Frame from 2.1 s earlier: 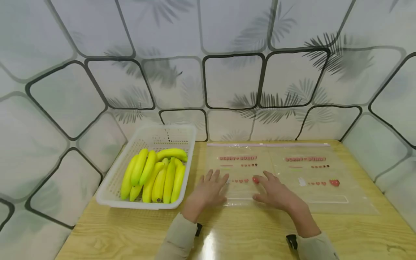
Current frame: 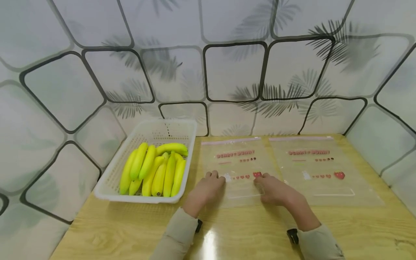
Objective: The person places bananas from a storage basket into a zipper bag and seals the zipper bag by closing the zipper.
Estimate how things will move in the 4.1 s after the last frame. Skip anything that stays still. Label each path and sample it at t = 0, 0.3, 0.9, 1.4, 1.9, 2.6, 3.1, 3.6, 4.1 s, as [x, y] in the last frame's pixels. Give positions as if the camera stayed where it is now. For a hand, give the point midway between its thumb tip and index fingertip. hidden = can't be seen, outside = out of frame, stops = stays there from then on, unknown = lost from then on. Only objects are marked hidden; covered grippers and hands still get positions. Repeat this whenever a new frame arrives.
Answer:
clear zipper bag with pink print: [238, 170] [237, 170] [238, 170] [237, 170] [238, 172] [240, 173] [240, 173] [242, 177] [244, 177]
left hand: [219, 186] [218, 187] [221, 188] [223, 192] stops

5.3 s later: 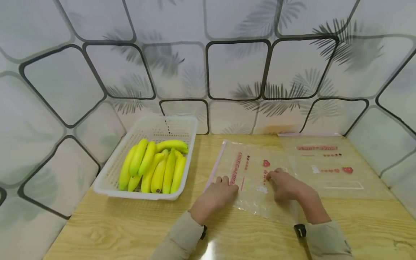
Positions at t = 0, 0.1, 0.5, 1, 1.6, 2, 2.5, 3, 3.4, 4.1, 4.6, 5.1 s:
left hand: [232, 193] [231, 193] [229, 192] [227, 193] [227, 189] [227, 191] [215, 191] [206, 189] [203, 190] [210, 187] [215, 184] [218, 176]
right hand: [273, 189] [272, 188] [274, 186] [276, 182] [273, 182] [265, 175] [231, 170] [211, 169] [213, 170] [220, 167] [227, 163] [240, 162]

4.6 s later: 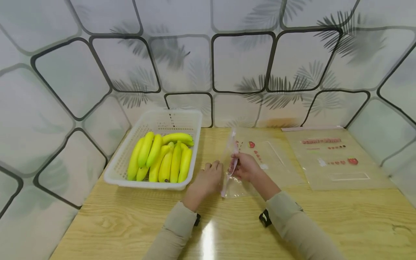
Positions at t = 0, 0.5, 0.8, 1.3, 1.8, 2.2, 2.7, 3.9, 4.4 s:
clear zipper bag with pink print: [262, 160] [261, 162] [257, 164] stops
left hand: [220, 175] [223, 168] [224, 162] [226, 163] [224, 161] [231, 159] [232, 161] [226, 157] [215, 149]
right hand: [231, 155] [245, 154] [247, 152] [257, 147] [255, 148] [254, 147] [251, 147] stops

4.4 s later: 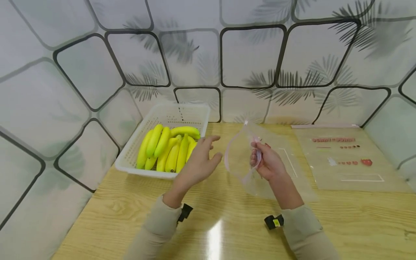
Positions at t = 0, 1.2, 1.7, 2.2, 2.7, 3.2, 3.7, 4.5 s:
bunch of yellow bananas: [154, 144] [154, 144] [154, 144] [154, 144] [156, 146] [156, 147] [157, 142] [161, 132]
left hand: [220, 144] [149, 126] [153, 133] [154, 137] [157, 142] [156, 139] [155, 138] [160, 125]
right hand: [254, 143] [248, 148] stops

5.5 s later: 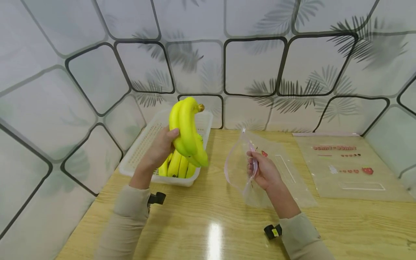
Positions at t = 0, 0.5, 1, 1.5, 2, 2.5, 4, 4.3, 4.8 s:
bunch of yellow bananas: [186, 131] [199, 131] [213, 139] [219, 144] [220, 145] [216, 140] [231, 150] [233, 151] [235, 153]
left hand: [184, 132] [197, 133] [216, 148] [218, 148] [218, 149] [220, 146] [224, 152] [225, 143] [223, 146]
right hand: [250, 153] [252, 151] [253, 151] [253, 149] [254, 147] [251, 147] [265, 140] stops

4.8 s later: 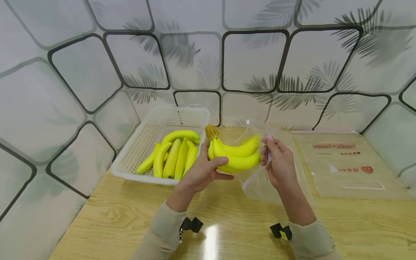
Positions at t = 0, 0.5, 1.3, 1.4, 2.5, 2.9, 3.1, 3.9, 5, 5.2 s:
bunch of yellow bananas: [235, 153] [236, 152] [237, 153] [237, 153] [239, 150] [242, 152] [242, 152] [243, 154] [247, 157] [248, 159]
left hand: [222, 146] [223, 149] [225, 150] [225, 150] [223, 145] [227, 149] [227, 150] [227, 151] [224, 154] [226, 157]

